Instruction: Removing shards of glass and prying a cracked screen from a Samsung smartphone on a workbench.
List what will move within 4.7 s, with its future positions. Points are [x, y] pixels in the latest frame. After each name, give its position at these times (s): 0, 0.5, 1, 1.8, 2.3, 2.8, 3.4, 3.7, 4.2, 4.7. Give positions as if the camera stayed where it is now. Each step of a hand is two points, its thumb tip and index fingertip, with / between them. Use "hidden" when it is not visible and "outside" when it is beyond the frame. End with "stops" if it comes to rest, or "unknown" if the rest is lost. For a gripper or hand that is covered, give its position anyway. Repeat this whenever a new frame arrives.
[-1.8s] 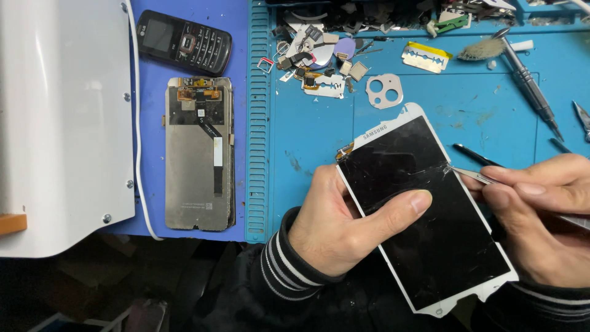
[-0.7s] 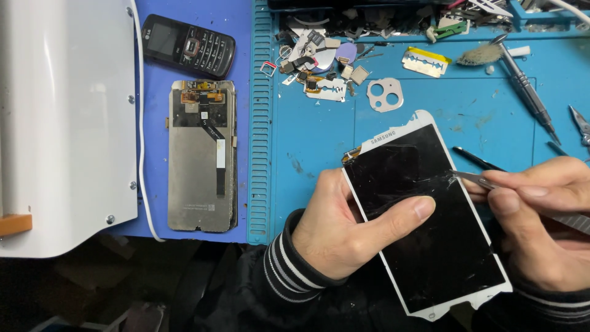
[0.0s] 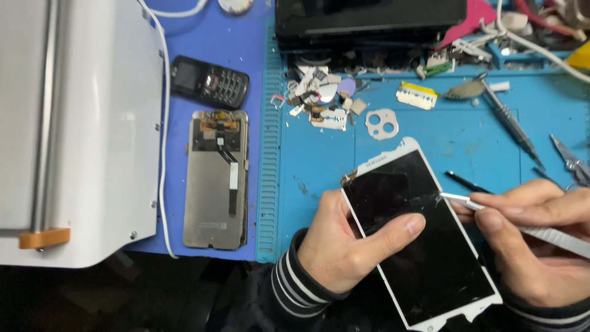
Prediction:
cracked white Samsung phone screen: [420, 235] [420, 238] [425, 242] [415, 231] [415, 230] [418, 228] [406, 234] stops
silver metal tweezers: [518, 221] [506, 224] [545, 217] [537, 217] [535, 220] [536, 218] [533, 217] [549, 213] [546, 208] [563, 199]
left hand: [413, 227]/[420, 205] [415, 237]/[418, 229] [421, 241]/[430, 218] [426, 256]/[438, 229] [429, 257]/[433, 238] [427, 252]/[431, 230] [397, 217]/[411, 188] [393, 214]/[407, 188] [395, 216]/[410, 188] [397, 213]/[406, 184]
right hand: [486, 215]/[518, 205] [475, 226]/[494, 203] outside/[543, 198] [452, 219]/[459, 204] [456, 219]/[456, 215] [458, 217]/[457, 210] [459, 224]/[456, 220] [482, 202]/[481, 198] [451, 214]/[476, 195] [517, 180]/[488, 173]

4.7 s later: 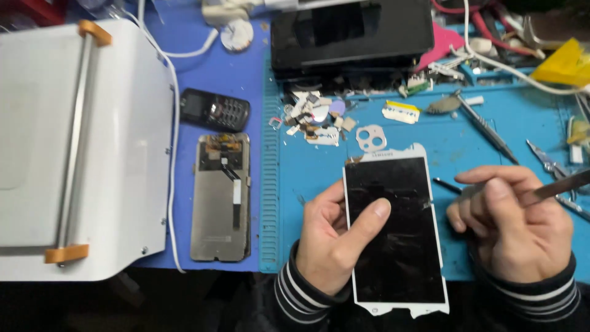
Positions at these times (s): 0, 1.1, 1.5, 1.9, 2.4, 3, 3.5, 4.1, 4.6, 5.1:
cracked white Samsung phone screen: [394, 231] [394, 221] [395, 222] [397, 222] [401, 220] [401, 225] [398, 222] [398, 223] [393, 228] [390, 231]
silver metal tweezers: [535, 195] [511, 202] [504, 205] [504, 206] [508, 206] [503, 207] [504, 206] [503, 206] [500, 209] [498, 211]
left hand: [383, 212]/[391, 186] [387, 215]/[388, 183] [388, 218]/[389, 187] [391, 221]/[391, 188] [397, 228]/[394, 194] [395, 226]/[392, 185] [396, 225]/[395, 189] [396, 225]/[395, 189] [392, 222]/[395, 192] [390, 218]/[393, 193]
right hand: [493, 180]/[468, 176] [498, 200]/[508, 183] [493, 199]/[506, 184] [493, 199]/[505, 185] [496, 200]/[511, 185] [486, 199]/[493, 192] [488, 200]/[490, 194] [483, 200]/[495, 187] [480, 209]/[491, 191] [476, 211]/[484, 201]

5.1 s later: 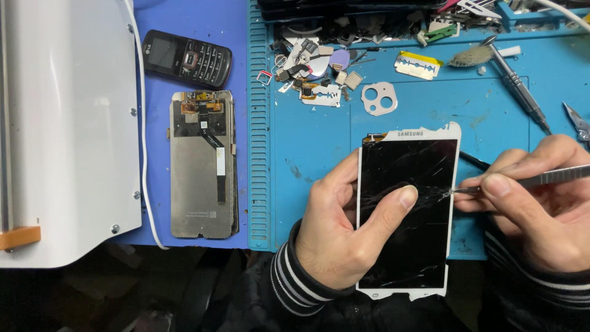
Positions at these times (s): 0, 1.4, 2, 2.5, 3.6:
cracked white Samsung phone screen: [406, 213] [402, 205] [403, 204] [402, 201] [408, 215]
silver metal tweezers: [527, 183] [522, 171] [521, 205] [520, 191] [532, 181]
left hand: [407, 197]/[413, 166] [397, 184]/[403, 148] [398, 185]/[402, 150] [396, 180]/[402, 147] [409, 197]/[419, 174]
right hand: [499, 182]/[512, 171] [467, 160]/[479, 157] [457, 179]/[462, 153] [459, 172]/[462, 158] [471, 188]/[467, 174]

